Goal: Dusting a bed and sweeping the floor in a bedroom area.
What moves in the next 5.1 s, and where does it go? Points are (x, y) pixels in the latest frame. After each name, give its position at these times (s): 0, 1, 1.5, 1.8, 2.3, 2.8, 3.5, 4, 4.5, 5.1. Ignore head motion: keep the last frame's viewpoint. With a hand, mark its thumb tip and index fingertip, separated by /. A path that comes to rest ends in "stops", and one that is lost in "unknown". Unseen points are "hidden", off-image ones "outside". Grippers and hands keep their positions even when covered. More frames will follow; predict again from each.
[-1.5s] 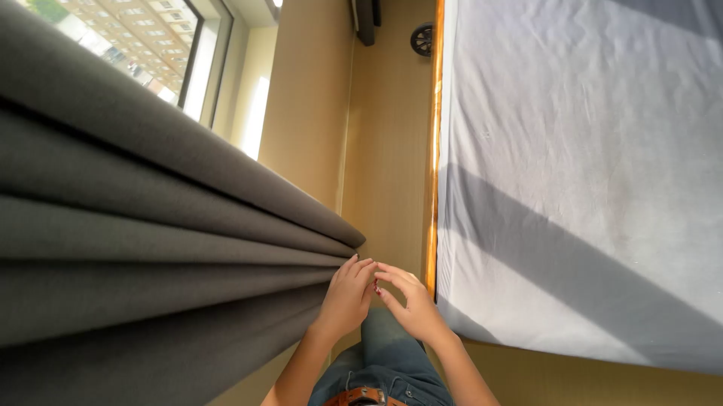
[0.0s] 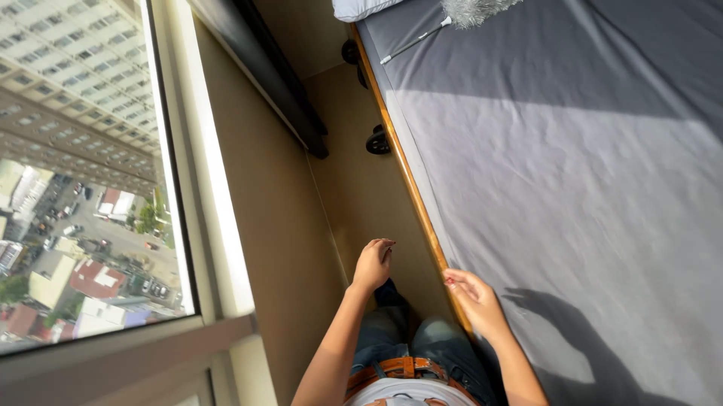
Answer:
fluffy white duster: (463, 14) (463, 14) (463, 14) (470, 10) (484, 11) (547, 98) (456, 47) (566, 106) hidden hidden
dark gray curtain: (265, 73) (265, 73) (265, 73) (265, 73) (265, 73) (265, 73) (265, 73) (265, 73) (265, 73) outside
left hand: (388, 251)/(393, 243) (426, 101)/(426, 91) (405, 58)/(400, 37) (406, 60)/(401, 44) (424, 67)/(422, 72) (414, 52)/(420, 47) (421, 66)/(429, 56) (395, 0)/outside outside outside
right hand: (452, 284)/(445, 273) (440, 119)/(442, 119) (428, 51)/(431, 57) (426, 44)/(429, 50) (448, 41)/(451, 53) (498, 118)/(500, 122) (447, 86)/(449, 90) (470, 94)/(508, 100) outside outside

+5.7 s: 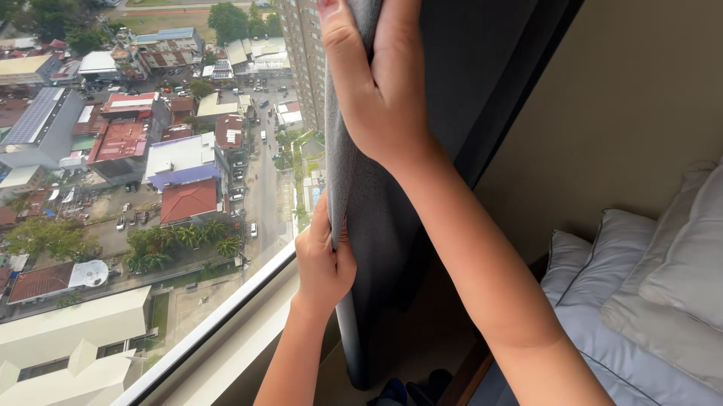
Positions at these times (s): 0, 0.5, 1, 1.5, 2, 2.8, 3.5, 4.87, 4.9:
dark gray curtain: (441, 147) (403, 122) (260, 128) (201, 164) (69, 300) hidden hidden hidden hidden
left hand: (335, 230)/(329, 181) (270, 258)/(254, 233) (91, 290)/(85, 280) outside outside outside outside outside outside
right hand: (327, 19)/outside (182, 74)/(164, 1) outside outside unknown

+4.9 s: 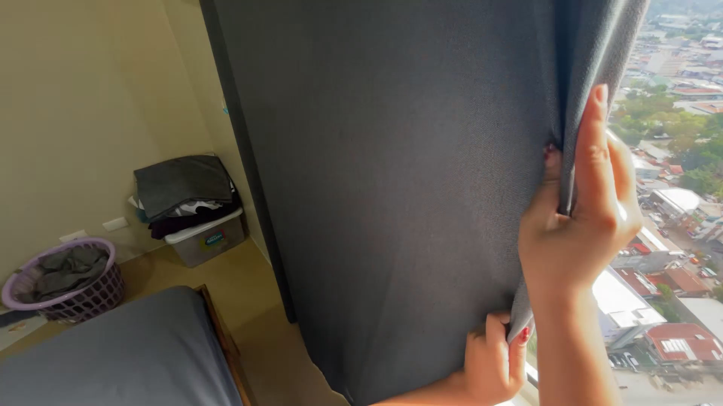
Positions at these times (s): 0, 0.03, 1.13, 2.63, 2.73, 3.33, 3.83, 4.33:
dark gray curtain: (407, 180) (409, 184) (353, 210) (231, 324) stops
left hand: (524, 333)/(514, 322) (529, 336)/(520, 325) (448, 362)/(435, 364) outside outside outside outside outside
right hand: (567, 162)/(608, 101) (583, 167)/(618, 106) outside outside outside outside outside outside

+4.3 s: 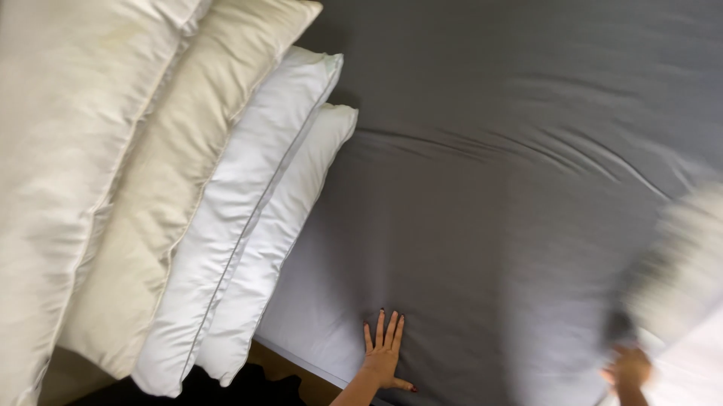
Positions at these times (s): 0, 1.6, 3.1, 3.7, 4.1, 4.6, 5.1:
fluffy white duster: (672, 288) outside outside outside outside outside outside
left hand: (415, 395)/(401, 318) (448, 341)/(424, 312) outside outside outside outside outside
right hand: (607, 343)/(603, 353) outside outside outside outside outside outside

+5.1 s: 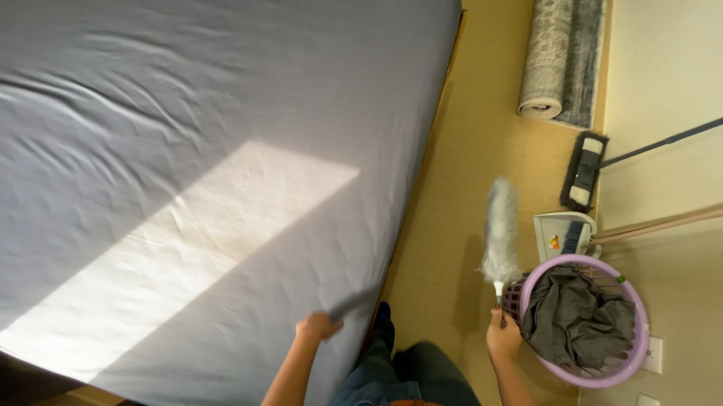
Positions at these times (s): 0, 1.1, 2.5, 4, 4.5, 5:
fluffy white duster: (499, 254) (346, 193) (419, 43) (324, 46) (387, 47) (489, 93)
left hand: (341, 323)/(323, 324) (382, 223)/(356, 213) (401, 142)/(367, 175) (452, 98)/(431, 115) (491, 41)/(468, 56) (473, 90)/(472, 96)
right hand: (490, 310)/(489, 313) (421, 175)/(419, 177) (479, 52)/(476, 59) (380, 34)/(379, 40) (430, 3)/(426, 12) (498, 25)/(493, 34)

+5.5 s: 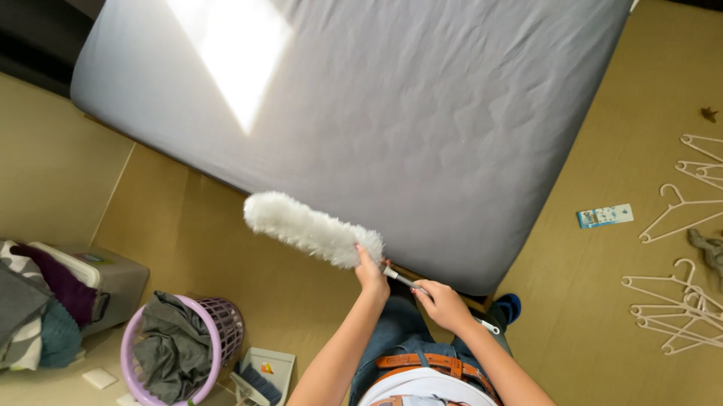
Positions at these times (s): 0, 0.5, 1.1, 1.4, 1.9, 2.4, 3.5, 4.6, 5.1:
fluffy white duster: (341, 245) (540, 199) (534, 169) (615, 121) (493, 176) (583, 46) (584, 41) (469, 114) (553, 42)
left hand: (358, 246)/(373, 248) (545, 303)/(512, 277) (528, 283)/(508, 268) (506, 210)/(490, 198) (500, 229)/(472, 211) (492, 162)/(463, 174) (469, 156)/(470, 163) (445, 218)/(417, 230) (543, 175)/(503, 172)
right hand: (417, 293)/(414, 288) (572, 283)/(566, 262) (605, 252)/(596, 229) (653, 210)/(648, 191) (598, 198)/(579, 183) (678, 83)/(662, 72) (691, 62)/(670, 57) (563, 133)/(545, 128) (623, 95)/(610, 85)

